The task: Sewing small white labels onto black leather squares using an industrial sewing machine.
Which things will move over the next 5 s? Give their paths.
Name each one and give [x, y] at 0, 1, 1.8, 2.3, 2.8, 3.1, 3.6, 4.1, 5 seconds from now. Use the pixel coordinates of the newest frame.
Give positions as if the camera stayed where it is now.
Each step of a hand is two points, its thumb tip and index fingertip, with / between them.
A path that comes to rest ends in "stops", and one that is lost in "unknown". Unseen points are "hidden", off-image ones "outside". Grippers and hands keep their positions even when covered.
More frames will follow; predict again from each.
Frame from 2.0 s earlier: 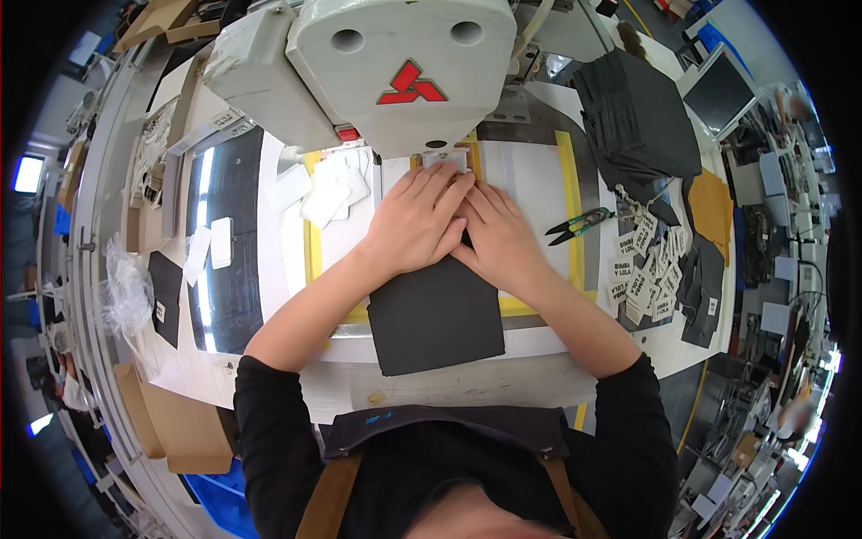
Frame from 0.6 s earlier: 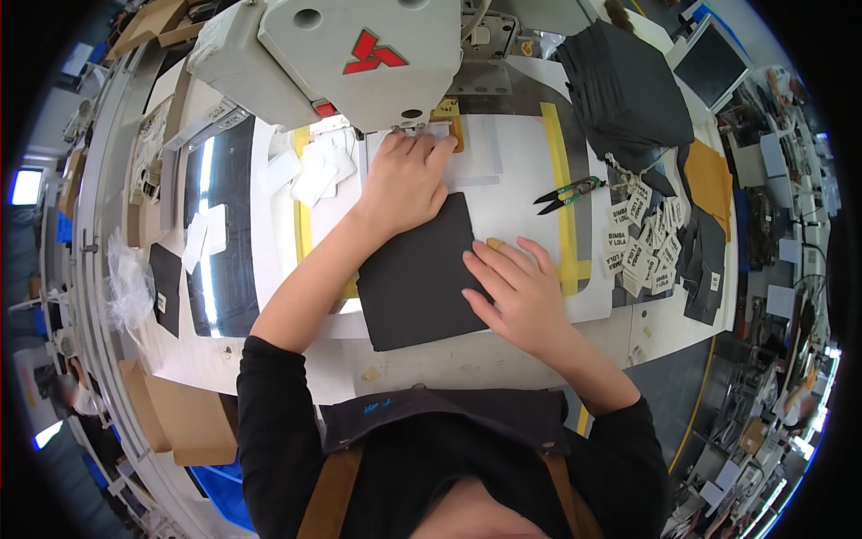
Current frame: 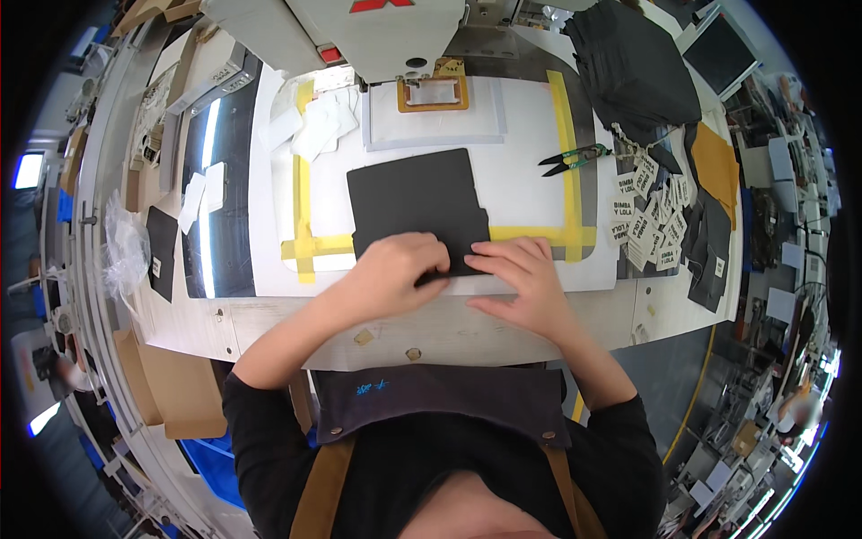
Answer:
black leather square: [415, 216] [416, 222] [414, 225] [413, 226] [420, 199] [438, 225] [540, 147] [508, 107] [434, 102]
left hand: [441, 287]/[438, 271] [427, 281]/[433, 268] [419, 285]/[429, 269] [411, 287]/[430, 265] [407, 221]/[406, 213] [432, 283]/[442, 279] [466, 202]/[476, 194] [437, 156]/[452, 145] [391, 158]/[382, 141]
right hand: [477, 296]/[472, 261] [482, 270]/[475, 258] [482, 271]/[475, 258] [481, 273]/[476, 260] [521, 200]/[488, 189] [485, 212]/[455, 195] [574, 178]/[571, 120] [541, 137]/[539, 88] [489, 151]/[484, 132]

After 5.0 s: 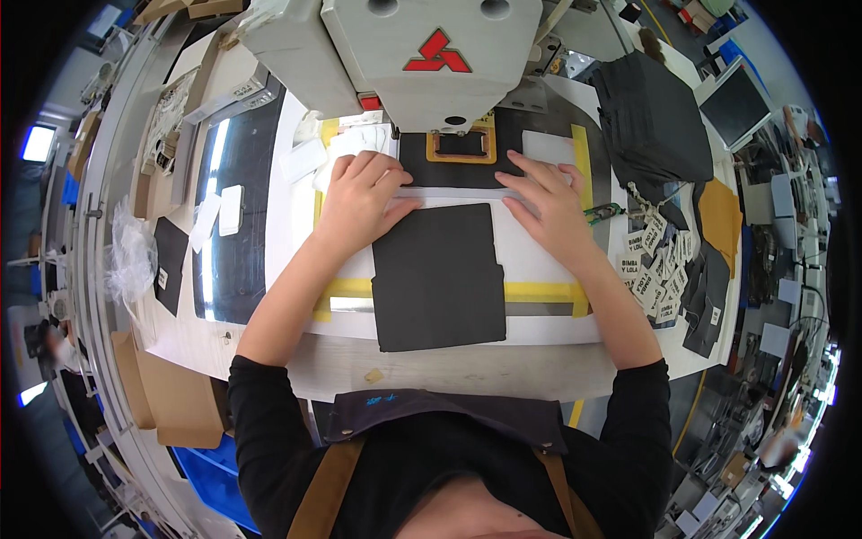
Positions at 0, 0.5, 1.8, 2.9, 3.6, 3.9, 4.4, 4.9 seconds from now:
white BIMBA Y LOLA label: hidden hidden hidden hidden hidden hidden [641, 277] [463, 171]
left hand: [412, 201]/[406, 184] [409, 202]/[396, 188] [404, 201]/[404, 186] [390, 194]/[398, 187] [375, 188]/[395, 184] [372, 187]/[393, 179] [376, 179]/[395, 173] [447, 183]/[449, 169]
right hand: [508, 202]/[506, 183] [513, 203]/[512, 187] [505, 215]/[499, 188] [518, 204]/[512, 192] [558, 206]/[552, 186] [639, 276]/[644, 252] [643, 282]/[647, 269] [475, 175]/[471, 171]

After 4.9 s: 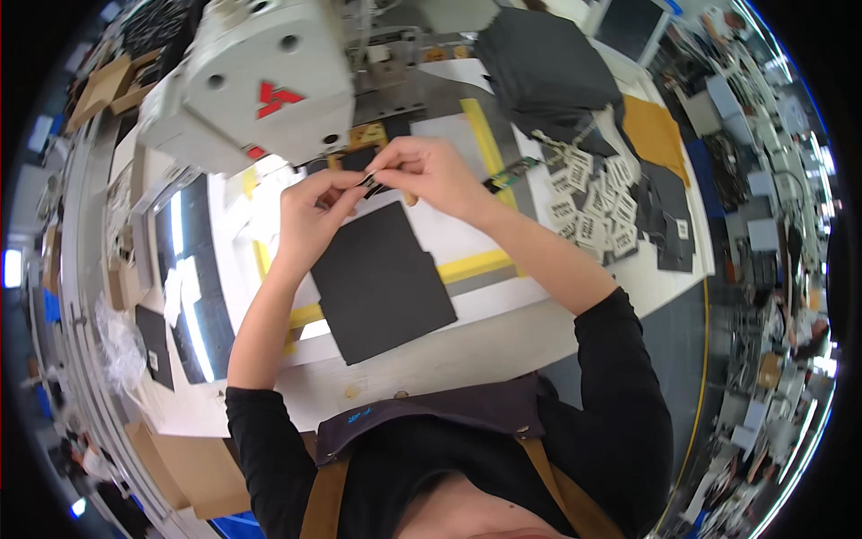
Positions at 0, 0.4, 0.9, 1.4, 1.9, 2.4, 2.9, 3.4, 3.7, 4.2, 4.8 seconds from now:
white BIMBA Y LOLA label: [369, 181] [313, 160] [311, 150] [309, 156] [316, 158] [317, 156] [320, 159] [311, 169] [310, 167] [322, 156] [345, 151]
left hand: [360, 196]/[359, 183] [344, 196]/[353, 183] [351, 193]/[356, 182] [360, 193]/[361, 179] [359, 195]/[357, 170] [359, 200]/[360, 172] [356, 200]/[328, 163] [364, 197]/[327, 161] [354, 190]/[331, 162] [336, 190]/[328, 161] [321, 193]/[324, 163]
right hand: [379, 180]/[375, 177] [377, 177]/[372, 169] [378, 167]/[375, 159] [376, 165]/[375, 159] [381, 170]/[380, 164] [385, 191]/[380, 176] [379, 188]/[362, 169] stops

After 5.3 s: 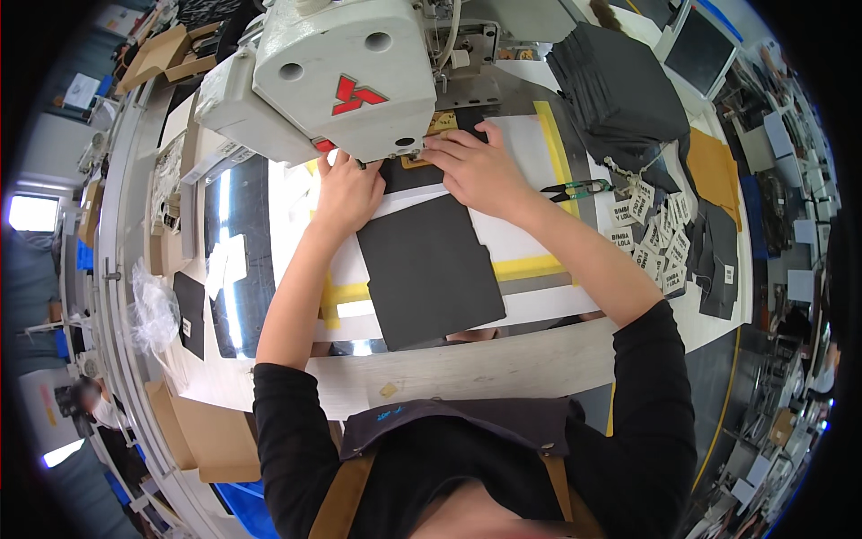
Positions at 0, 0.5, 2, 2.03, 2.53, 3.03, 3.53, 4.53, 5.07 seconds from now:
black leather square: [431, 151] [431, 151] [431, 151] [431, 151] [431, 151] [431, 151] [431, 151] [428, 163] [436, 250]
white BIMBA Y LOLA label: [427, 148] [402, 153] [402, 153] [402, 153] [402, 153] [402, 153] [402, 153] [426, 165] [456, 271]
left hand: [372, 177]/[378, 153] [375, 178]/[379, 160] [385, 197]/[410, 173] [383, 198]/[410, 173] [384, 203]/[404, 176] [374, 186]/[397, 163] [373, 188]/[380, 163] [398, 199]/[399, 195] [412, 318]/[426, 309]
right hand: [447, 171]/[427, 153] [458, 185]/[448, 169] [440, 207]/[429, 190] [439, 207]/[428, 191] [438, 208]/[431, 198] [434, 199]/[427, 191] [429, 199]/[428, 194] [470, 192]/[467, 178] [506, 288]/[497, 278]

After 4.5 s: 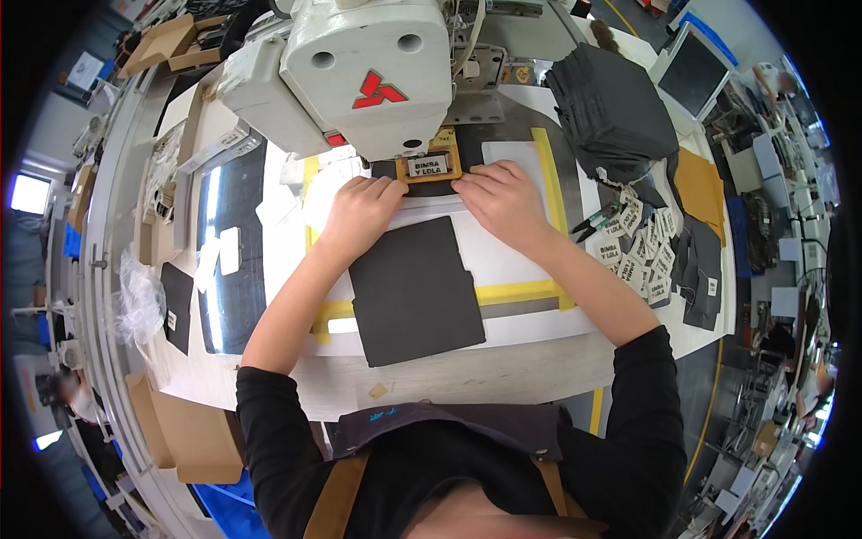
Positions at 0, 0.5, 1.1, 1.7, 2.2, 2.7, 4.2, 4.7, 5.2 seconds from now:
black leather square: [428, 166] [433, 249] [427, 259] [407, 286] [411, 285] [416, 275] [294, 325] stops
white BIMBA Y LOLA label: [428, 166] [446, 269] [435, 276] [427, 293] [432, 293] hidden [297, 353] stops
green-handled thread snips: [598, 221] [598, 221] [594, 221] [500, 176] [454, 205] [469, 190] [546, 163] stops
left hand: [392, 202]/[394, 197] [402, 319]/[417, 310] [409, 333]/[426, 321] [447, 345]/[459, 340] [454, 345]/[464, 343] [384, 278]/[386, 274] [305, 223]/[317, 198] [318, 206]/[322, 180] [318, 206]/[319, 183]
right hand: [463, 199]/[461, 185] [495, 293]/[487, 283] [591, 226]/[590, 218] [494, 185]/[485, 155] [452, 213]/[442, 195] [467, 203]/[467, 183] [536, 164]/[539, 146] [526, 167]/[526, 143] [475, 199]/[474, 190]

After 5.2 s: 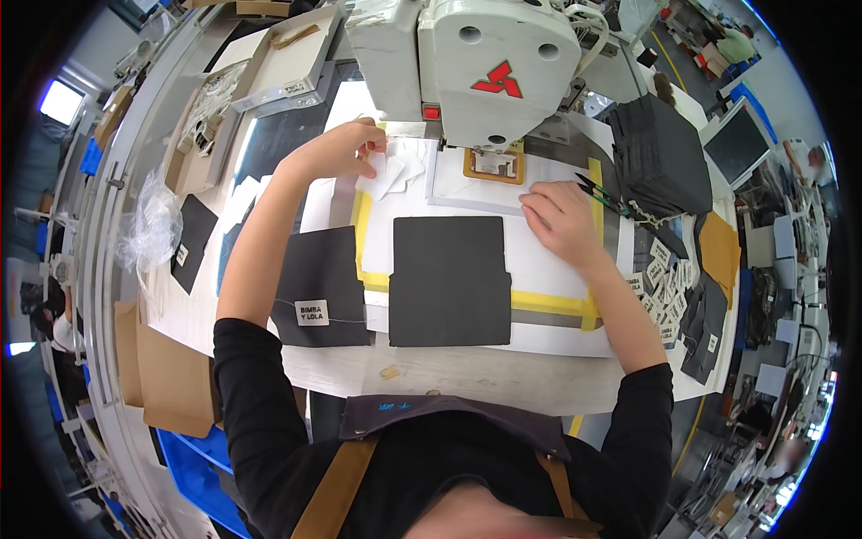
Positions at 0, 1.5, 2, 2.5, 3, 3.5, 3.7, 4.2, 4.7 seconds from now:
small white backing patch: [377, 159] hidden hidden hidden hidden hidden [486, 199] [496, 165] [496, 163]
left hand: [371, 175]/[378, 154] [470, 237]/[486, 233] [461, 227]/[481, 221] [461, 212]/[474, 204] [463, 218]/[472, 209] [470, 215]/[473, 198] [475, 217]/[478, 199] [505, 229]/[510, 174] [507, 225]/[510, 173]
right hand: [528, 209]/[529, 200] [494, 205]/[489, 173] [495, 200]/[496, 170] [500, 222]/[504, 208] [499, 233]/[498, 213] [496, 230]/[501, 206] [495, 228]/[503, 204] stops

